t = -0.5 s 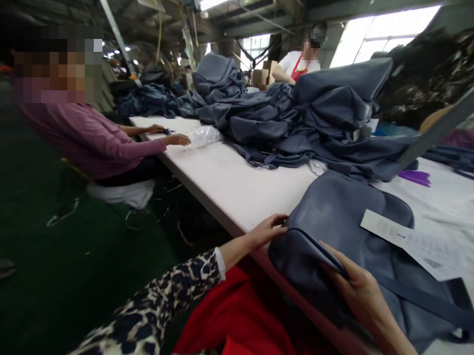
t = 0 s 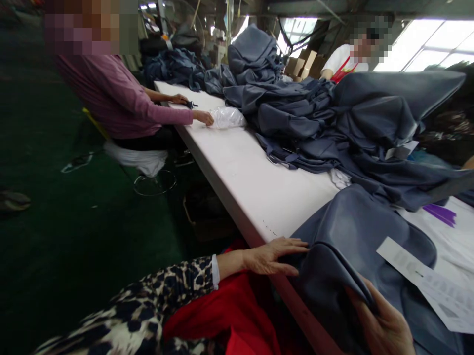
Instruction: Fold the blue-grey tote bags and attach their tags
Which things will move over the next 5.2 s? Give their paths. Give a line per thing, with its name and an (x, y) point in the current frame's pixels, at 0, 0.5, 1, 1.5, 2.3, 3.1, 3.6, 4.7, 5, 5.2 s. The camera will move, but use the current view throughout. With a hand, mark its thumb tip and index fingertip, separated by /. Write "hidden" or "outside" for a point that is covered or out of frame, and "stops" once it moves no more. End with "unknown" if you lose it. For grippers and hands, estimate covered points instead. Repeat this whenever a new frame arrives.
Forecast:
blue-grey tote bag with white tags: (367, 266) (357, 262) (358, 263) (362, 260) (367, 274) (377, 277) (384, 299) (391, 303) (416, 315) (420, 312)
left hand: (300, 277)/(314, 248) (297, 281)/(313, 247) (302, 288)/(312, 240) (311, 271)/(316, 245) (314, 271)/(321, 243) (315, 284)/(324, 250) (311, 323)/(331, 278) (298, 319)/(313, 304) (336, 344)/(354, 328) outside/(376, 345)
right hand: (346, 289)/(340, 267) (355, 292)/(349, 270) (359, 296)/(355, 278) (370, 305)/(362, 280) outside/(414, 348) unknown

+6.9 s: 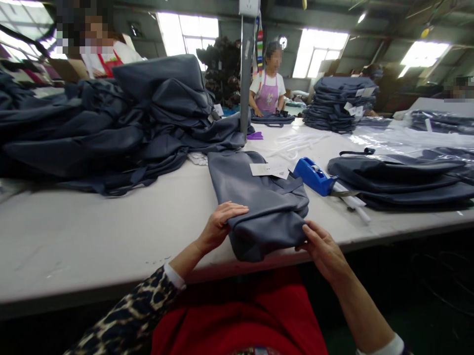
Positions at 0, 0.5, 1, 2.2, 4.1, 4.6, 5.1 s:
blue-grey tote bag with white tags: (257, 202) (241, 207) (242, 208) (233, 206) (229, 204) (248, 209) (239, 205)
left hand: (239, 220)/(249, 214) (205, 227)/(215, 219) (210, 233)/(221, 225) (202, 243)/(203, 239) (202, 286)/(213, 239) (212, 268)/(217, 254) (217, 263)/(223, 248)
right hand: (302, 229)/(296, 226) (298, 218)/(295, 214) (270, 232)/(271, 223) (254, 237)/(249, 224) unknown

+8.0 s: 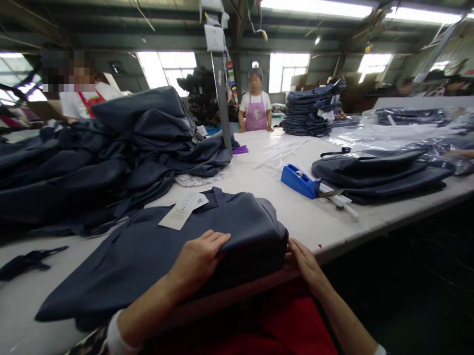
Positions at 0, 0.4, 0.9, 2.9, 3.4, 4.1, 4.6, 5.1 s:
blue-grey tote bag with white tags: (174, 251) (181, 249) (182, 245) hidden hidden (183, 223) (214, 194) (220, 193)
left hand: (223, 250)/(233, 238) (216, 256)/(228, 240) (220, 261)/(243, 242) unknown
right hand: (289, 238)/(281, 238) (272, 222)/(270, 210) (261, 199)/(272, 210) unknown

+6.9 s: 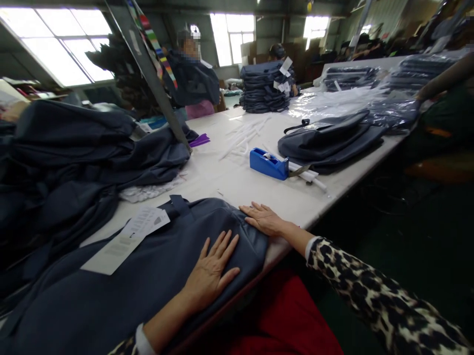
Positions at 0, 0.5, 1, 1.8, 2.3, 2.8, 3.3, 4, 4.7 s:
blue-grey tote bag with white tags: (148, 274) (146, 287) (137, 308) (112, 302) (114, 283) (91, 264) (89, 269) (181, 220) (224, 249)
left hand: (237, 270)/(237, 241) (225, 299)/(232, 272) (217, 299)/(228, 278) (111, 322)/(137, 282) (115, 294)/(134, 266) (98, 275)/(107, 261) (94, 273)/(98, 241) outside/(13, 190) (154, 291)/(160, 281)
right hand: (245, 221)/(239, 209) (265, 222)/(258, 211) (247, 277)/(236, 259) (243, 278)/(237, 261) (239, 247)/(234, 238) (227, 227)/(218, 193) (203, 194)/(191, 175) (228, 198)/(225, 182) (236, 187)/(241, 187)

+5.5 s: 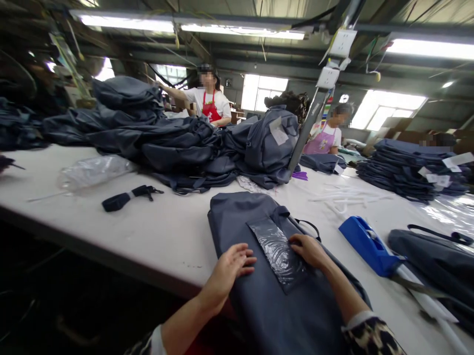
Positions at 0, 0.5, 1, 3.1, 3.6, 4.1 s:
blue-grey tote bag with white tags: (281, 276) (277, 269) (267, 272) (259, 250) (271, 233) (282, 217)
left hand: (246, 254)/(247, 246) (285, 245)/(281, 247) (271, 255)/(269, 256) unknown
right hand: (291, 248)/(286, 245) (293, 251)/(286, 256) (301, 232)/(298, 231) outside unknown

